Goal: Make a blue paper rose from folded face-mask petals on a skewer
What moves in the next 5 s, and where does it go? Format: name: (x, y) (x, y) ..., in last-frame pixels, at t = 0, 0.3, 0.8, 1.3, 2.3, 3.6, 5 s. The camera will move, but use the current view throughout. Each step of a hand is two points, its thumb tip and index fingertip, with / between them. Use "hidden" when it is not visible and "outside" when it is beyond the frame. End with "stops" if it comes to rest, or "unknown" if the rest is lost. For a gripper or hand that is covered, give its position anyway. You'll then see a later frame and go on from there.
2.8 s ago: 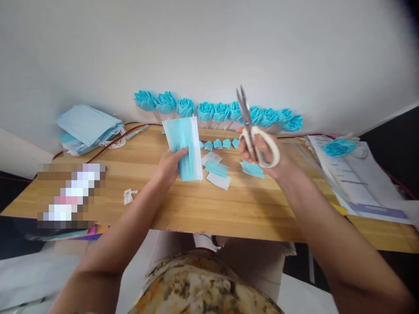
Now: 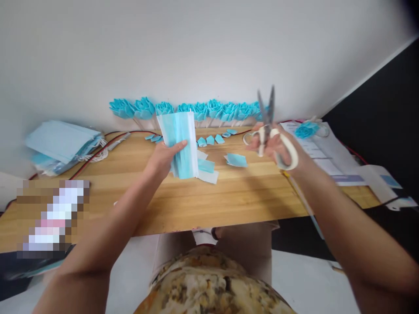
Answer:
white-handled scissors: (268, 133) (220, 136) (219, 142) (213, 142) (211, 159) (213, 160) (216, 149)
blue face mask: (180, 145) (182, 151) (185, 156) (187, 159) (183, 156) (181, 156) (174, 151)
left hand: (190, 141)/(185, 138) (189, 146)/(186, 144) (194, 151)/(188, 151) unknown
right hand: (268, 132)/(256, 132) (209, 139)/(211, 137) (206, 150)/(209, 141) (198, 152)/(202, 142) (202, 170)/(203, 165) (204, 168)/(199, 165) (203, 159)/(205, 150)

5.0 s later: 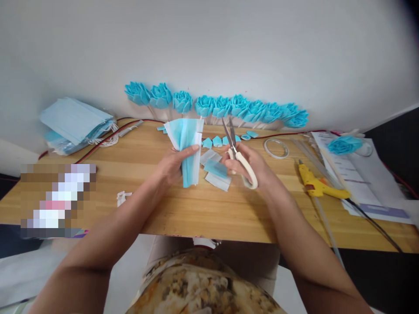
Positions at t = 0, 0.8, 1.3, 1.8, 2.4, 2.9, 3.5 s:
white-handled scissors: (236, 154) (221, 162) (225, 159) (226, 159) (222, 162) stops
blue face mask: (187, 149) (201, 169) (204, 174) (206, 174) (207, 185) (207, 187) (204, 176)
thin white nose-wire strip: hidden hidden hidden hidden hidden (211, 156) (193, 145)
left hand: (202, 145)/(197, 145) (209, 152)/(205, 149) (212, 157)/(209, 153) (196, 141)/(192, 135) (208, 156)/(205, 152) (211, 160)/(208, 158) (194, 141)/(190, 144)
right hand: (219, 164)/(221, 153) (204, 175)/(210, 155) (207, 170)/(213, 153) (208, 169)/(214, 152) (206, 172)/(211, 154) stops

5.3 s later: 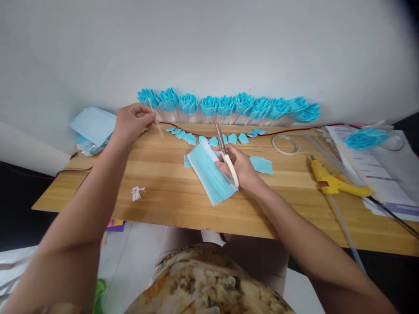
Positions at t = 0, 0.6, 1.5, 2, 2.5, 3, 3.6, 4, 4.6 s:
white-handled scissors: (225, 155) (225, 155) (250, 144) (250, 142) (253, 140) (289, 148) (279, 167) (268, 165) (272, 174)
blue face mask: (211, 173) (210, 170) (225, 155) (216, 154) (194, 155) (177, 156) (155, 147) (157, 146) (206, 212)
thin white nose-wire strip: (155, 118) (150, 125) hidden hidden hidden hidden hidden hidden hidden
small blue mask piece: (261, 165) (261, 165) (261, 165) (261, 165) (261, 165) (261, 165) (261, 165) (261, 165) (248, 155)
left hand: (153, 114)/(151, 115) (148, 130)/(148, 134) (217, 151)/(220, 150) (208, 142)/(208, 140) (199, 137)/(204, 144) (176, 129)/(172, 154) (169, 128)/(175, 148) (170, 127)/(177, 149) (231, 205)/(217, 212)
right hand: (215, 164)/(214, 152) (213, 164)/(216, 154) (229, 150)/(231, 140) (229, 149)/(233, 138) (238, 140)/(236, 132) (285, 151)/(287, 142) (279, 170)/(282, 161) (271, 167)/(272, 162) (250, 154)/(249, 161)

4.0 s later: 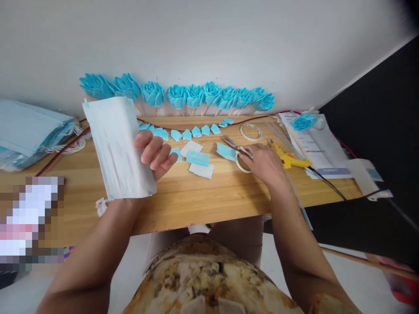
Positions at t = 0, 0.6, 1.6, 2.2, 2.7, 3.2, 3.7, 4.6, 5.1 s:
white-handled scissors: (240, 153) (256, 155) stops
blue face mask: (118, 147) (188, 209) stops
small blue mask piece: (226, 152) (221, 145) (220, 136) (199, 148) (221, 145) (215, 151) stops
small blue mask piece: hidden hidden (186, 138) (196, 146) hidden hidden hidden hidden hidden
left hand: (132, 122)/(145, 148) (211, 197)/(199, 207) (189, 140)/(184, 148) (202, 151)/(193, 159) (174, 127)/(174, 129) (170, 139)/(176, 137) (160, 132)/(161, 119) (179, 144)/(184, 130) (192, 153)/(200, 141)
right hand: (242, 153)/(242, 149) (223, 144)/(223, 150) (225, 134)/(222, 140) (209, 148)/(203, 132) (225, 139)/(219, 127) (220, 140)/(215, 132) (221, 138)/(217, 131) stops

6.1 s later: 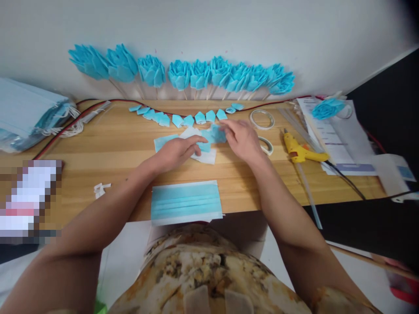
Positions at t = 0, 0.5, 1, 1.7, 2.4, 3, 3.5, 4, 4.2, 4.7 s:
white-handled scissors: (263, 145) (263, 145) (263, 145) (263, 145) (263, 145) (262, 138) (240, 116) (228, 119) (228, 119) (223, 125)
blue face mask: (187, 201) (184, 201) (196, 132) (190, 126) (183, 136) (187, 128) (176, 140) (179, 144) (180, 144) (184, 149)
left hand: (197, 148)/(206, 145) (198, 145)/(206, 142) (196, 137)/(195, 139) (180, 116)/(183, 127) (192, 130)/(190, 125) (192, 118)/(189, 115) (183, 129)/(181, 126) (184, 133)/(183, 133) (184, 133)/(186, 133) (188, 138)/(192, 139)
right hand: (226, 129)/(216, 125) (203, 182)/(207, 183) unknown

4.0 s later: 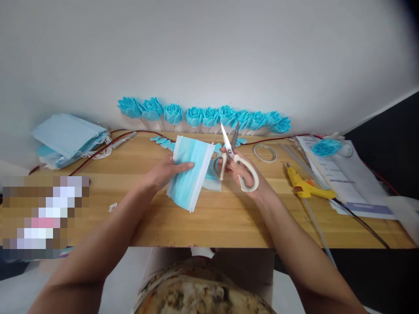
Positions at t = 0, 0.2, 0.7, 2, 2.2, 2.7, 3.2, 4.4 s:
white-handled scissors: (232, 158) (233, 158) (228, 163) (234, 159) (238, 159) (267, 146) (265, 145) (263, 180)
blue face mask: (191, 172) (191, 172) (194, 176) (173, 152) (131, 161) (127, 163) (133, 164) (133, 164)
left hand: (195, 164)/(194, 161) (195, 163)/(196, 162) (199, 167)/(201, 168) (174, 152)/(173, 147) (139, 158)/(139, 148) (128, 158)/(127, 142) (126, 142)/(118, 144) (133, 138)/(128, 141)
right hand: (230, 163)/(220, 152) (231, 157)/(219, 152) (222, 168)/(217, 161) (231, 155)/(225, 152) (235, 151)/(230, 149) (263, 138)/(258, 138) (263, 139)/(257, 139) (261, 184)/(263, 173)

